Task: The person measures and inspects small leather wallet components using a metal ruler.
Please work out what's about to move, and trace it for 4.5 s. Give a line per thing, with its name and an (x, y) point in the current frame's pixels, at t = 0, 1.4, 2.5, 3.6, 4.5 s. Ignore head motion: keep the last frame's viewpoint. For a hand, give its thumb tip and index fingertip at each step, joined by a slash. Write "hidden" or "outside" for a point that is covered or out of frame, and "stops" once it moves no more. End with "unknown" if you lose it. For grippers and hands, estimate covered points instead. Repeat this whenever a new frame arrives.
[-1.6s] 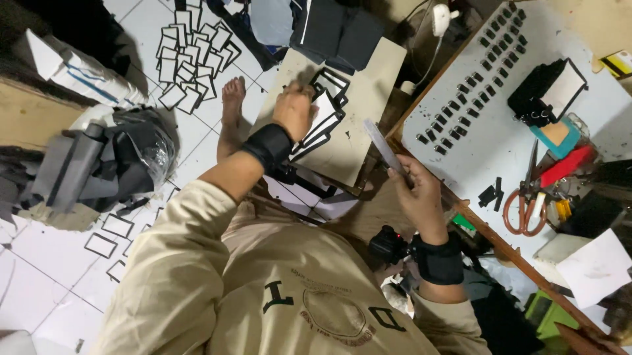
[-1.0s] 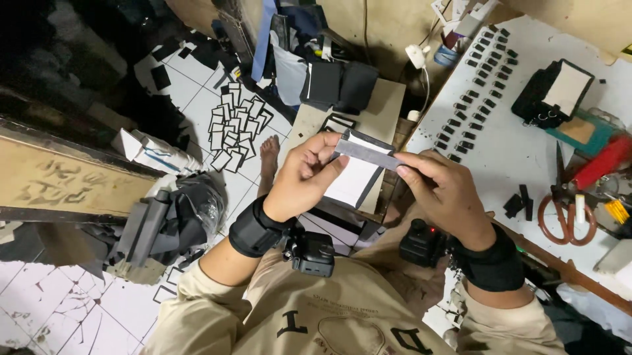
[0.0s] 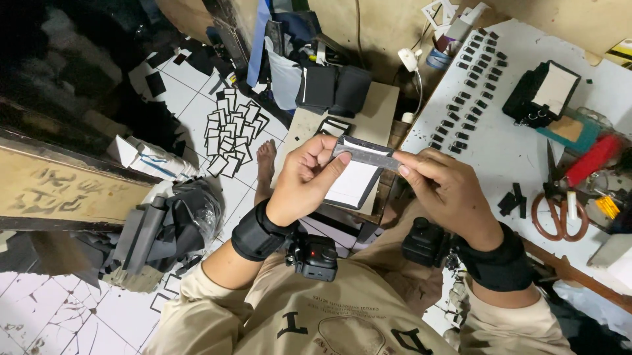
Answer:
metal ruler: (381, 162) (386, 161) (353, 165) (341, 149) (338, 146)
black card wallet with white panel: (355, 174) (357, 175) (326, 177) (314, 165) (318, 168)
left hand: (347, 160)/(350, 153) (349, 158)/(353, 152) (320, 164)/(320, 160) (308, 152)/(309, 146) (306, 153)/(309, 146)
right hand: (403, 168)/(396, 152) (408, 170)/(399, 153) (500, 65)/(497, 60) (490, 49)/(482, 41) (327, 131)/(323, 124)

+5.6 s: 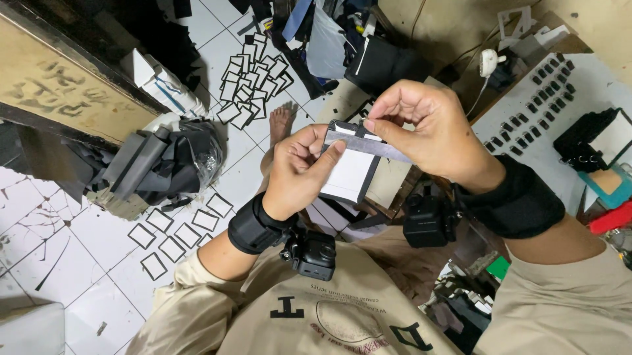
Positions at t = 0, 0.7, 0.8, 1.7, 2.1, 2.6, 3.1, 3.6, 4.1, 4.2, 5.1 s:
small black tab with metal ring: (361, 129) (393, 112) hidden hidden hidden (374, 118) (361, 125) stops
right hand: (371, 127)/(374, 120) (400, 113)/(401, 108) (403, 112)/(403, 105) (395, 119)/(397, 109) (394, 121)/(396, 108) (388, 112)/(403, 85) (371, 122)/(380, 96) (371, 124)/(377, 101) (370, 123)/(374, 102) stops

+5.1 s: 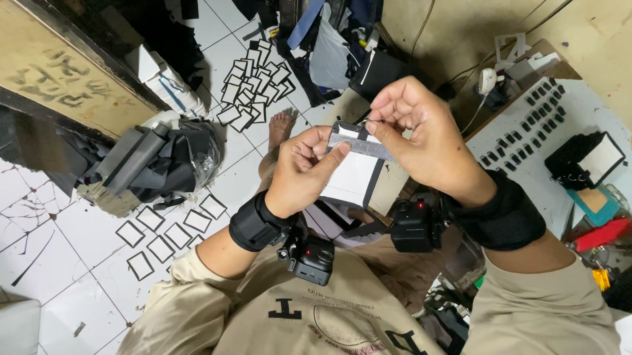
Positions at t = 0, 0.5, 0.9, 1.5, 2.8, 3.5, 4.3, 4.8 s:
metal ruler: (376, 150) (377, 150) (375, 149) (375, 150) (375, 150) (404, 142) (441, 152) (430, 161)
black card wallet with white panel: (354, 167) (354, 166) (353, 166) (352, 165) (351, 165) (343, 149) (374, 155) (370, 163)
small black tab with metal ring: (363, 131) (363, 131) (362, 130) (362, 130) (360, 130) (349, 112) (388, 116) (383, 124)
left hand: (345, 148)/(351, 139) (345, 147)/(350, 140) (345, 148)/(350, 138) (345, 147)/(351, 139) (343, 148)/(348, 138) (334, 135)/(338, 123) (370, 145)/(377, 121) (375, 142)/(381, 129)
right hand: (371, 128)/(377, 109) (370, 128)/(375, 108) (370, 128)/(376, 108) (369, 127)/(373, 105) (370, 128)/(373, 102) (394, 166)/(402, 156) (399, 149)/(396, 154) (393, 156)/(388, 161)

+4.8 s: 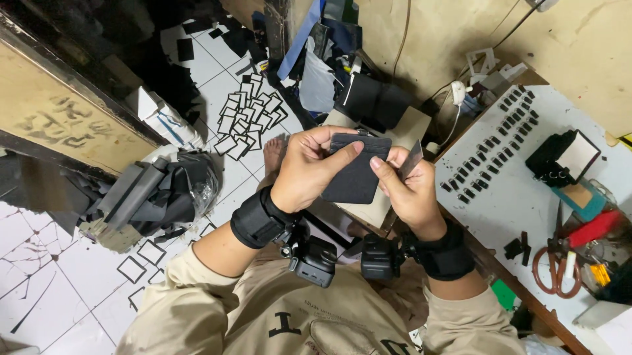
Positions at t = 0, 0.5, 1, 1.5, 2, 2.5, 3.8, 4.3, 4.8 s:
metal ruler: (410, 162) (404, 165) (399, 169) (399, 170) (398, 171) (398, 167) (404, 176) stops
small black tab with metal ring: (363, 132) (360, 134) (359, 137) (358, 138) (357, 137) (359, 137) (364, 141) stops
right hand: (376, 161)/(372, 165) (373, 163)/(374, 173) (370, 165)/(365, 165) (370, 166)/(369, 170) (369, 165)/(369, 171) (370, 164)/(372, 175) (375, 168)/(376, 176) (376, 172)/(373, 173) (376, 172)/(376, 178)

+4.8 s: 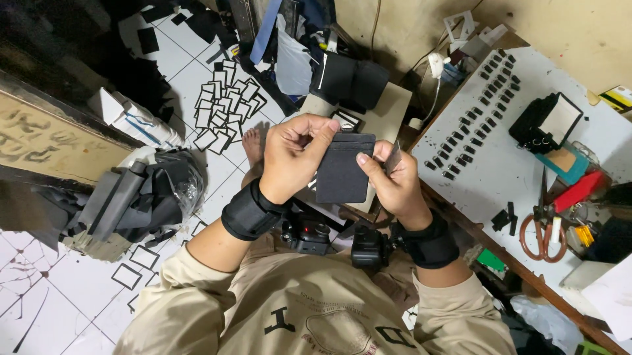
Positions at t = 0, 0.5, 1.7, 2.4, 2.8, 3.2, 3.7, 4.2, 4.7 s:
metal ruler: (392, 159) (391, 160) (524, 195) (580, 233) (567, 231) (555, 210) (446, 184) (409, 180) (412, 181)
black card wallet with white panel: (345, 168) (345, 168) (482, 185) (566, 102) (554, 111) (577, 128) stops
black card wallet with white panel: hidden hidden (343, 150) (343, 150) (343, 150) (343, 150) (343, 150) (340, 161) (345, 166)
small black tab with metal ring: (346, 131) (347, 131) (495, 151) hidden hidden hidden hidden hidden hidden
left hand: (333, 127)/(337, 129) (347, 147)/(350, 143) (442, 182)/(438, 182) (533, 101)/(527, 102) (522, 107)/(513, 105) (455, 98)/(439, 95) (331, 165)/(322, 151) (329, 166)/(319, 141) (328, 155)/(328, 151)
right hand: (361, 157)/(361, 163) (362, 157)/(360, 162) (492, 182)/(487, 192) (548, 225)/(544, 221) (539, 226)/(535, 222) (527, 217)/(521, 213) (439, 199)/(435, 191) (409, 199)/(415, 181) (415, 198)/(420, 185)

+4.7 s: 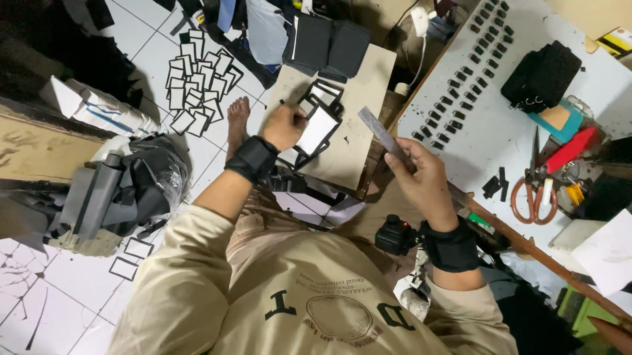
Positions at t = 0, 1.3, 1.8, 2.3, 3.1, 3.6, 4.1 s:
metal ruler: (385, 138) (373, 125) (371, 125) (374, 127) (372, 128) (369, 136) (347, 145)
black card wallet with white panel: (316, 130) (353, 142) (360, 142) (374, 141) (360, 146) (379, 142) (341, 127)
left hand: (303, 121)/(303, 117) (327, 120)/(337, 101) (328, 120)/(335, 105) (327, 118)/(334, 105) (326, 121)/(333, 106) (324, 125)/(330, 118) (306, 136)/(310, 129)
right hand: (389, 156)/(393, 142) (387, 137)/(391, 118) (387, 136)/(386, 121) (390, 137)/(391, 120) (387, 139)/(388, 123) (418, 127)/(418, 108) (500, 38)/(499, 32)

